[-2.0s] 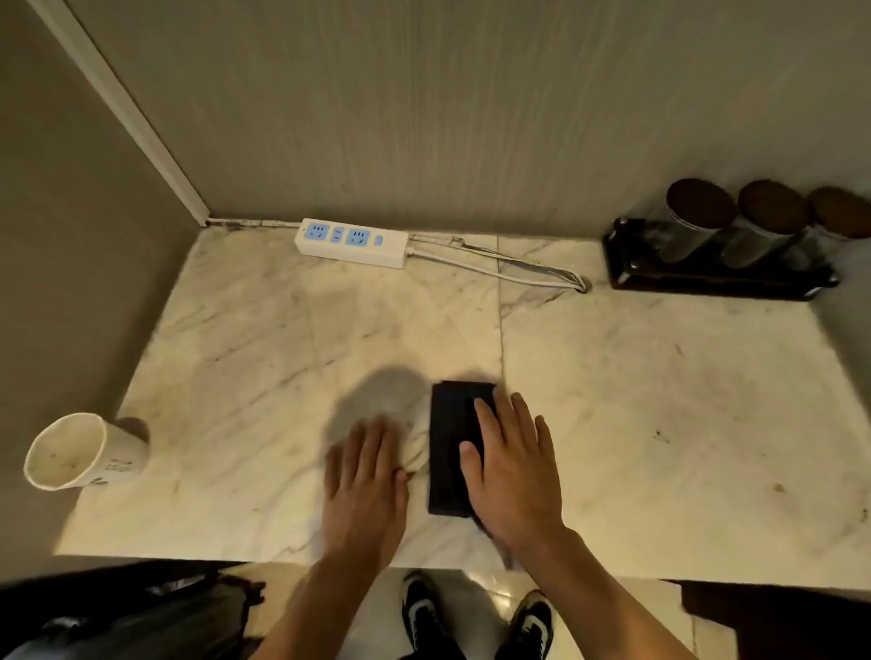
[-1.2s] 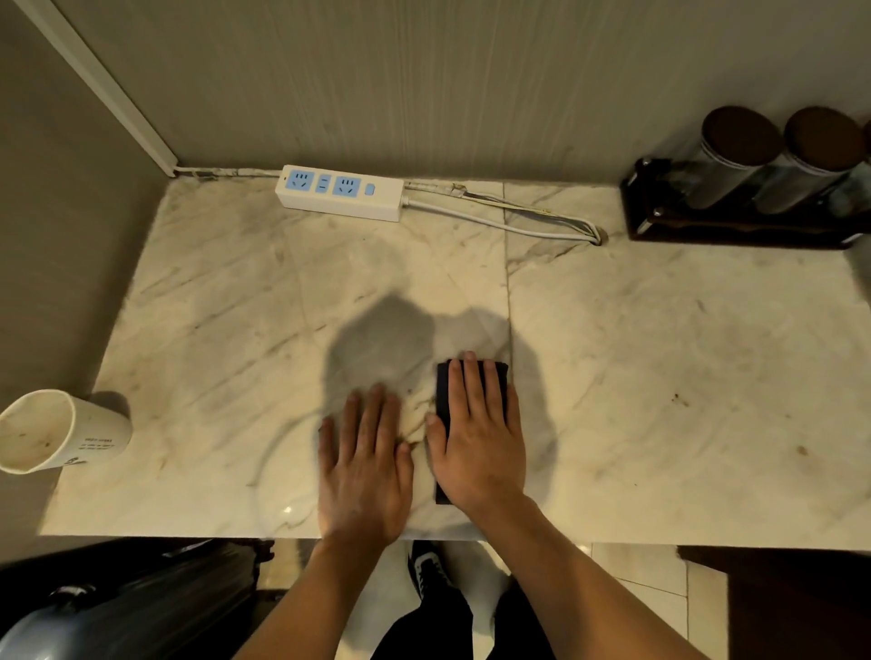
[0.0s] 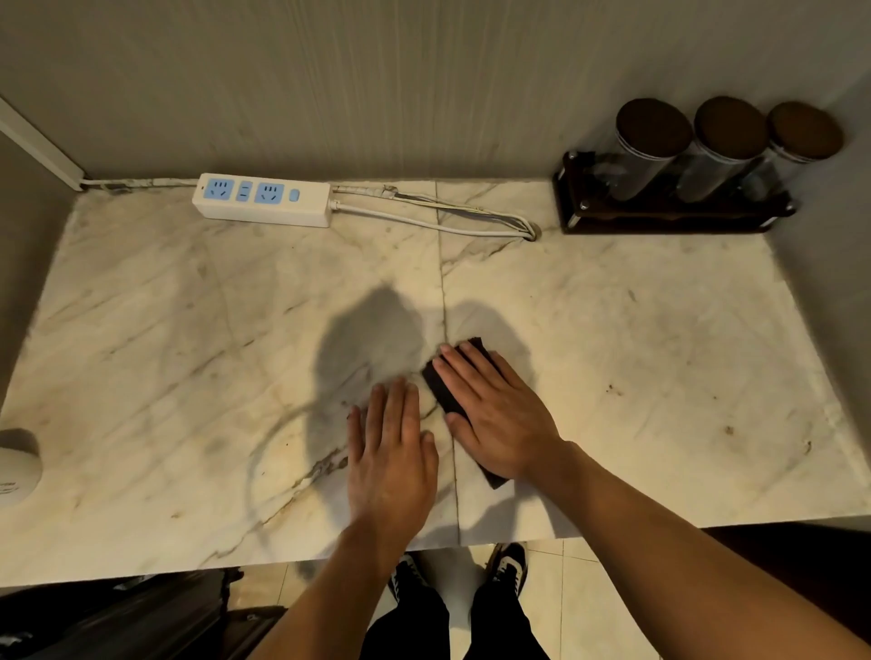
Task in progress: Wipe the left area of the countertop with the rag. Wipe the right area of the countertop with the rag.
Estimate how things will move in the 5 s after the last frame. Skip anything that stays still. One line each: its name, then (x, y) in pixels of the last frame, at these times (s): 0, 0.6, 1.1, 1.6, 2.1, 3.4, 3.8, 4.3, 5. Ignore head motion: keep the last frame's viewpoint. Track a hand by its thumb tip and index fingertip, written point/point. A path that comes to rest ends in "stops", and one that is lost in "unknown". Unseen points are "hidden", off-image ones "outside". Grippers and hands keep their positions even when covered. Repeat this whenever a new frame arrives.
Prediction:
black folded rag: (476, 410) (477, 327) (499, 302) (512, 327) (519, 370) (573, 446) (570, 383) (564, 314) (592, 328)
left hand: (424, 432)/(406, 390) (432, 434)/(411, 389) (431, 433)/(411, 388) (431, 432)/(409, 388) (431, 431)/(408, 385) (498, 408)/(471, 364) (502, 410)/(470, 367) (499, 418)/(471, 376) (499, 415)/(471, 374)
right hand: (450, 410)/(444, 358) (450, 322)/(450, 275) (477, 281)/(503, 245) (493, 305)/(529, 272) (498, 348)/(536, 314) (545, 447)/(533, 391) (542, 383)/(534, 332) (537, 301)/(543, 256) (578, 304)/(614, 275)

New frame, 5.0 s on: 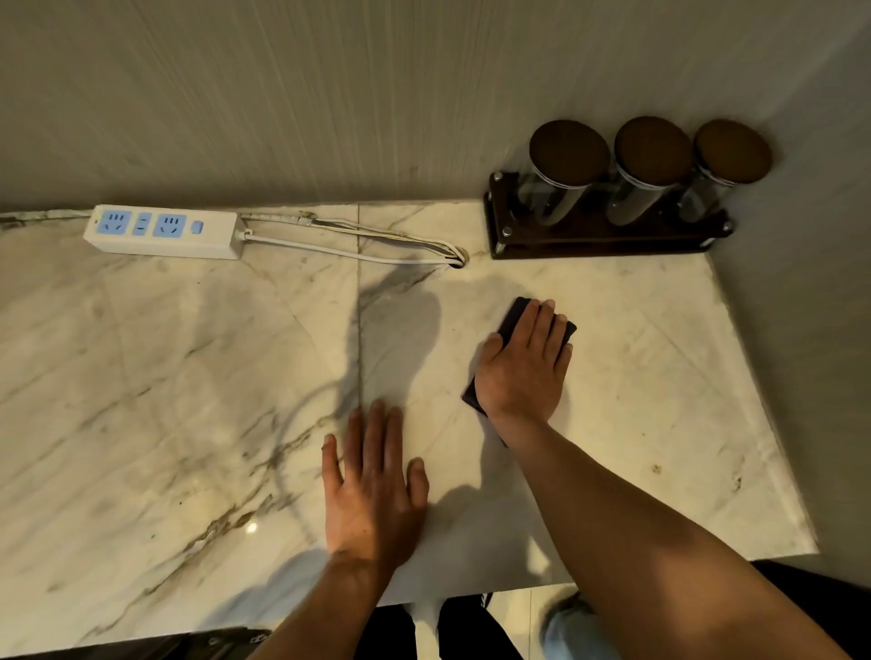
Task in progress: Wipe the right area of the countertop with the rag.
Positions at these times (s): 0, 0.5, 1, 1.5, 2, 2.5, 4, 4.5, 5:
black folded rag: (519, 362) (531, 423) (539, 497) (580, 509) (582, 438) (572, 355) (619, 443) (643, 506) (672, 480)
left hand: (414, 462)/(388, 416) (416, 461)/(387, 411) (416, 461)/(388, 414) (472, 461)/(450, 412) (502, 451)/(472, 405) (501, 450)/(476, 408) (507, 447)/(477, 400) (522, 449)/(501, 403) (565, 442)/(531, 396)
right hand: (502, 338)/(541, 305) (513, 400)/(556, 366) (516, 472)/(552, 429) (549, 506)/(540, 444) (552, 442)/(540, 385) (544, 346)/(544, 296) (600, 417)/(644, 384) (612, 486)/(629, 429) (634, 484)/(617, 424)

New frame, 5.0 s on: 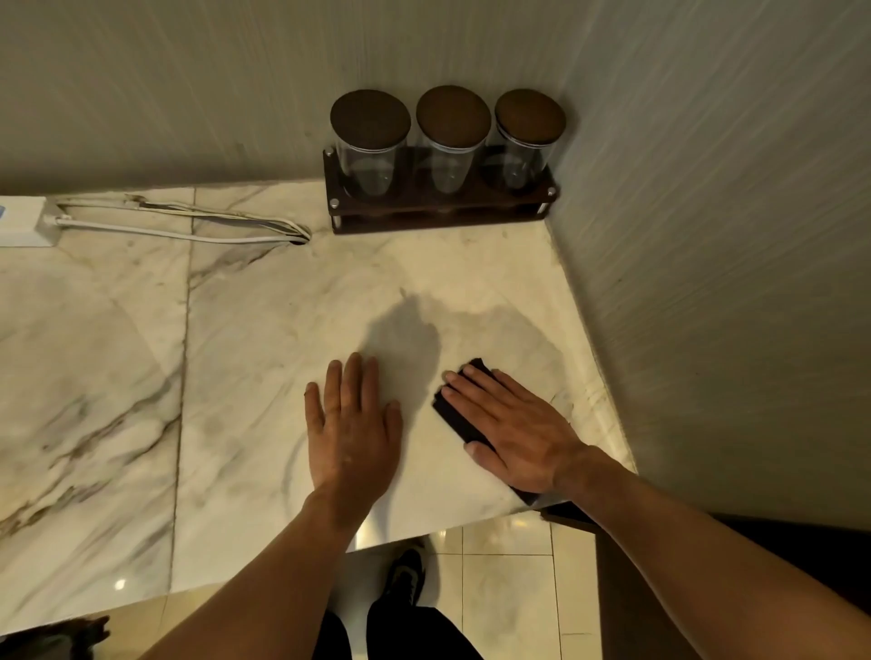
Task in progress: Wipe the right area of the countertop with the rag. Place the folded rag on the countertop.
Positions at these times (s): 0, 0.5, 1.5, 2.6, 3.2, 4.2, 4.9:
black folded rag: (499, 429) (485, 348) (497, 279) (536, 354) (562, 439) (548, 573) (418, 624)
left hand: (391, 401)/(365, 362) (393, 403)/(368, 369) (394, 407)/(368, 371) (394, 403)/(367, 367) (393, 407)/(368, 365) (397, 513)/(372, 448) (336, 542)/(332, 550)
right hand: (467, 438)/(449, 382) (455, 352)/(442, 301) (478, 257)/(508, 228) (523, 325)/(563, 301) (550, 412)/(593, 383) (569, 543)/(554, 517) (448, 511)/(372, 588)

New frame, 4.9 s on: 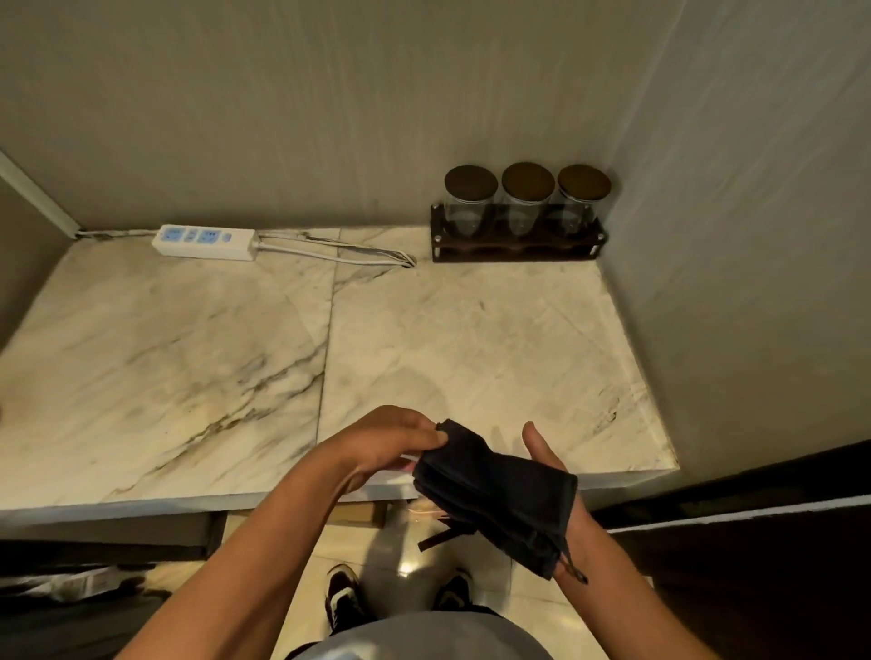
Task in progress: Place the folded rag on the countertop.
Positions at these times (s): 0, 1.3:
black folded rag: (495, 495) (284, 393)
left hand: (442, 435)/(437, 443) (257, 438)/(255, 438)
right hand: (519, 423)/(466, 464) (298, 354)/(289, 345)

